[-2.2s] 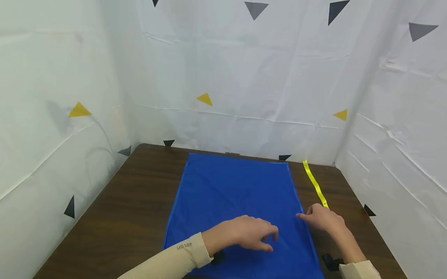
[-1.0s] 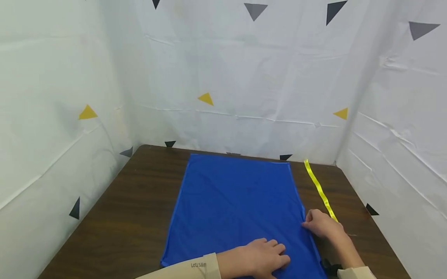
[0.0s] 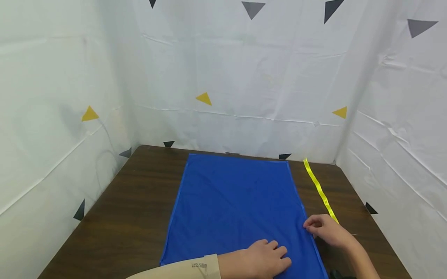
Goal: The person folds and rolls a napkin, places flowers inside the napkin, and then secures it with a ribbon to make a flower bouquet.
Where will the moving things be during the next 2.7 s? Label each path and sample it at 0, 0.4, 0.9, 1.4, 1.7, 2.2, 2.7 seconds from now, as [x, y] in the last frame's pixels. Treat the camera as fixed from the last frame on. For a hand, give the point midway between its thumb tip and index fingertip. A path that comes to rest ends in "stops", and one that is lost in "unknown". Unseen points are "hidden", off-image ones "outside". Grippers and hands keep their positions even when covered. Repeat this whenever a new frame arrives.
blue satin napkin: [239, 212] [239, 212] [238, 211] [238, 211] [237, 210] [233, 208] [232, 204]
left hand: [285, 270] [286, 267] [285, 267] [287, 263] [284, 257] [271, 244] [262, 233]
right hand: [304, 224] [305, 226] [301, 228] [296, 227] [295, 223] [287, 213] [279, 202]

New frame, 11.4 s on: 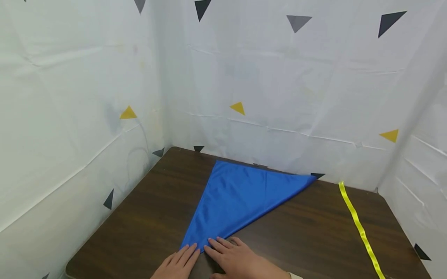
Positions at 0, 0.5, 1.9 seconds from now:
right hand: [209, 257] [214, 253] [258, 220]

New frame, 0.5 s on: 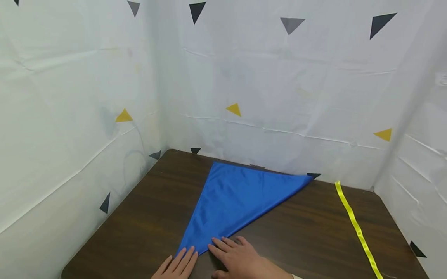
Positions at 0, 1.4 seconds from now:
right hand: [212, 255] [255, 221]

